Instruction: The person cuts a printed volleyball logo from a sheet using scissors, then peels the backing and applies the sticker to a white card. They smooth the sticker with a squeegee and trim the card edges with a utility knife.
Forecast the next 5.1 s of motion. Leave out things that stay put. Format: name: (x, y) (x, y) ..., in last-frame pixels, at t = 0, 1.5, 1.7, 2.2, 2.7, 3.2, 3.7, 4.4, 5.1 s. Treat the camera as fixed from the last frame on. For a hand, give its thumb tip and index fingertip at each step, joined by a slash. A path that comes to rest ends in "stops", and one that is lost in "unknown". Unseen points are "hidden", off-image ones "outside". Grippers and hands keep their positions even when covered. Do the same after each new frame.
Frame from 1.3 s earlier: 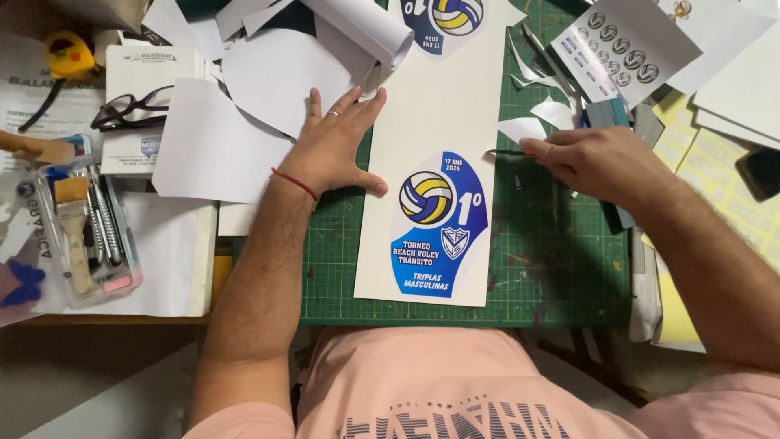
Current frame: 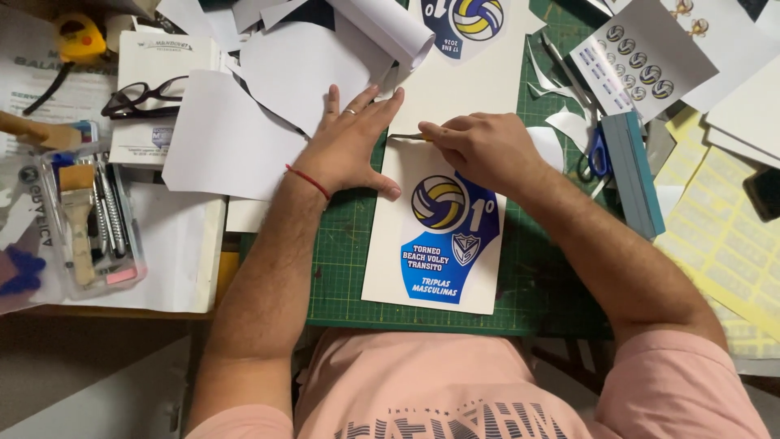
yellow utility knife: (422, 137) (511, 156) (520, 159) (536, 164) (550, 166) (558, 146) (551, 133) (560, 149) (556, 319)
white card with bright blue volleyball logo: (436, 226) (436, 226) (436, 226) (436, 226) (437, 227) (435, 244) (350, 204) (318, 184) (294, 175)
white card with dark teal volleyball logo: (466, 17) (466, 17) (466, 17) (466, 17) (466, 17) (479, 17) (471, 12) (484, 23) (595, 141)
left hand: (403, 202)/(403, 91) (399, 200)/(399, 93) (398, 200)/(399, 93) (398, 199)/(398, 94) (399, 201)/(396, 94) (415, 240)/(398, 143) (302, 151)/(284, 85) (381, 186)/(346, 124) (435, 205)/(444, 184)
right hand: (440, 142)/(420, 132) (537, 165)/(512, 146) (547, 163)/(521, 150) (559, 168)/(532, 155) (570, 177)/(548, 161) (519, 147)/(533, 146) (513, 133)/(536, 126) (525, 154)/(554, 136) (510, 324)/(537, 327)

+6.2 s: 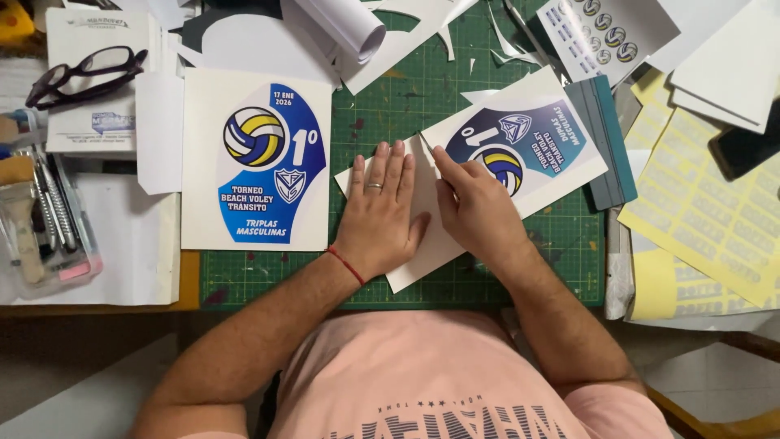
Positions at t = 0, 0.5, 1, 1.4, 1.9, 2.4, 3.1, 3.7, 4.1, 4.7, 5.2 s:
yellow utility knife: (435, 159) (434, 169) (446, 194) (457, 213) (491, 264) (515, 235) (430, 160) (432, 161) (431, 161) (429, 171) (442, 197)
right hand: (444, 184)/(435, 149) (452, 203)/(444, 172) (462, 227)/(453, 189) (477, 251)/(464, 211) (509, 305)/(498, 263) (523, 267)/(516, 224) (447, 186)/(440, 148) (450, 184)/(441, 147) (448, 184)/(441, 147) (449, 197)/(442, 174) (459, 224)/(453, 197)

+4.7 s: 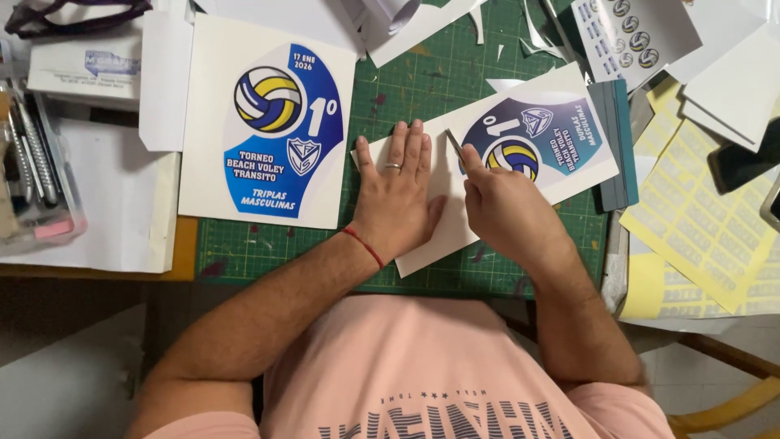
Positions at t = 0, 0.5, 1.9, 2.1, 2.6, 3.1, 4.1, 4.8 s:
yellow utility knife: (459, 154) (471, 182) (563, 212) (536, 206) (523, 177) (586, 203) stops
blank white card piece: hidden hidden (413, 224) (425, 220) (466, 185) (467, 164) (455, 189) (455, 192)
left hand: (445, 197)/(428, 136) (444, 195)/(428, 136) (443, 228)/(408, 124) (443, 205)/(410, 129) (448, 140)/(433, 132) (440, 113)/(431, 75) (460, 131)/(453, 133) (461, 131)/(456, 132)
right hand: (472, 183)/(464, 159) (480, 212)/(473, 183) (561, 243)/(575, 205) (539, 226)/(553, 192) (532, 201)/(534, 170) (501, 138)/(502, 108) (480, 158)/(481, 131) (480, 156)/(481, 132)

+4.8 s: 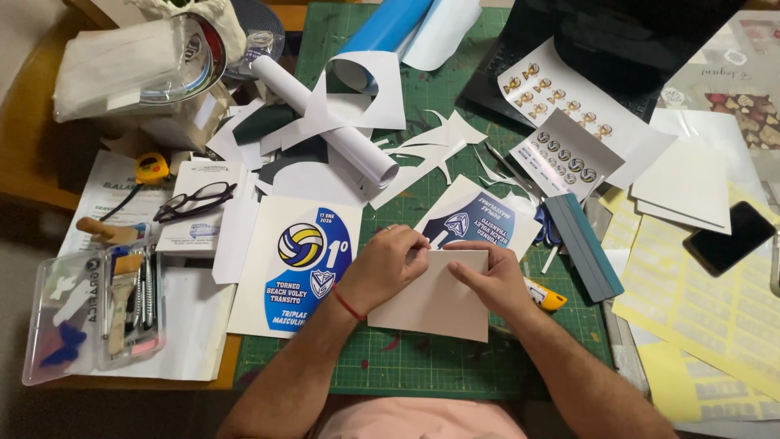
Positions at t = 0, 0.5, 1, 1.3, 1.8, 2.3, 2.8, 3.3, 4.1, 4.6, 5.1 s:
yellow utility knife: (539, 294) (539, 294) (539, 294) (539, 294) (539, 294) (539, 294) (539, 294) (539, 294) (539, 294) (519, 262) (507, 274)
blank white card piece: (433, 294) (431, 294) (431, 293) (433, 292) (432, 289) (432, 285) (436, 286) (499, 219) (663, 222) stops
left hand: (427, 247)/(427, 248) (423, 247)/(427, 250) (418, 246)/(428, 250) (430, 253)/(430, 248) (427, 243)/(420, 255) (414, 230)/(408, 244) (368, 208)/(371, 200) (384, 229)/(393, 235) (421, 236)/(409, 232) (391, 230)/(402, 217) (370, 221)/(384, 202)
right hand: (448, 264)/(448, 246) (445, 266)/(446, 246) (446, 267)/(446, 249) (449, 264)/(447, 247) (449, 264)/(448, 249) (452, 261)/(451, 243) (465, 257)/(462, 239) (571, 231)/(567, 209) (588, 260)/(603, 238) (526, 271)/(517, 263) (527, 263)/(494, 261)

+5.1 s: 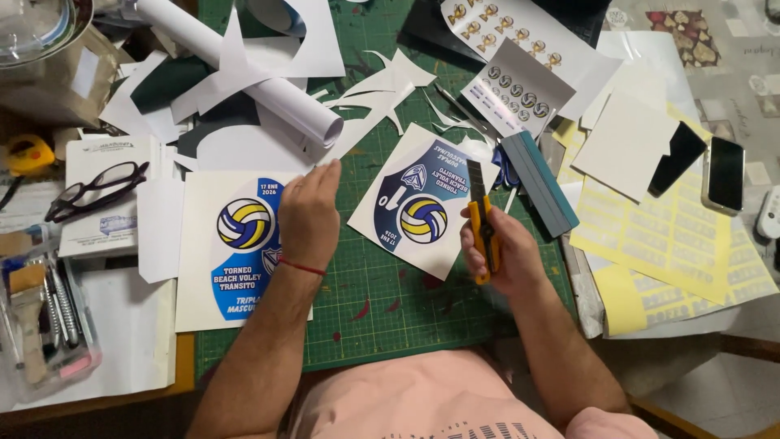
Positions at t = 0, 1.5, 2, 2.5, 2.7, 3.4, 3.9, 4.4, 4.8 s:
yellow utility knife: (481, 229) (416, 196) (414, 195) (382, 209) (374, 215) (375, 241) (361, 265) (248, 330) (204, 360)
left hand: (323, 186)/(337, 163) (426, 227)/(424, 227) (422, 223)/(422, 221) (415, 217)/(413, 221) (415, 219)/(411, 228) (432, 246)/(415, 236) (291, 306)/(296, 297) outside/(1, 401) (52, 351)/(34, 357)
right hand: (495, 211)/(460, 212) (429, 203)/(400, 195) (426, 200)/(399, 193) (426, 199)/(400, 188) (430, 196)/(400, 188) (442, 197)/(399, 203) (411, 218)/(386, 214) (353, 291)/(330, 258) (331, 307)/(312, 280)

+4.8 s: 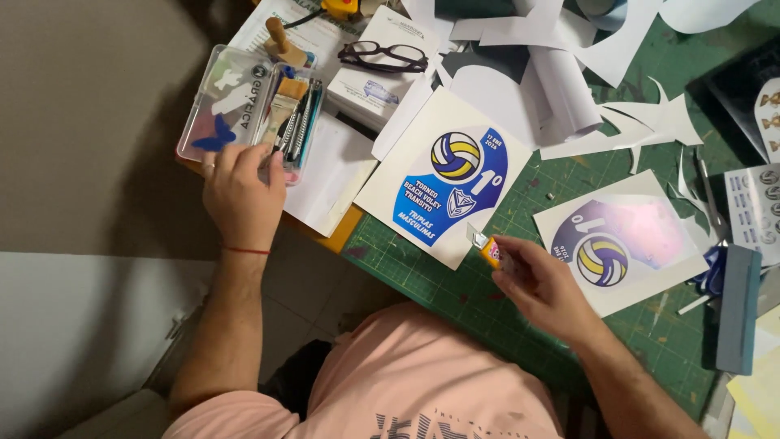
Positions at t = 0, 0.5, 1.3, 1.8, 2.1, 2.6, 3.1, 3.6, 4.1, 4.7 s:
yellow utility knife: (492, 252) (486, 259) (485, 262) (484, 264) (500, 271) (613, 340) (650, 350) (663, 354) (692, 362) (706, 353)
white card with dark teal volleyball logo: (619, 241) (619, 241) (619, 241) (619, 241) (619, 241) (619, 241) (616, 240) (604, 230) (563, 289) (552, 286)
left hand: (278, 154)/(267, 150) (260, 140)/(257, 133) (264, 142)/(261, 137) (270, 145)/(267, 139) (278, 144)/(279, 141) (494, 257)/(492, 236) (586, 297)/(573, 205) (562, 260)/(556, 200) (559, 207)/(575, 192) (544, 223)/(554, 204)
right hand: (496, 274)/(493, 241) (492, 278)/(490, 248) (489, 282)/(485, 254) (488, 285)/(485, 255) (501, 293)/(498, 261) (623, 352)/(605, 318) (659, 364)/(656, 331) (672, 367)/(670, 336) (668, 360)/(693, 344) (677, 342)/(706, 337)

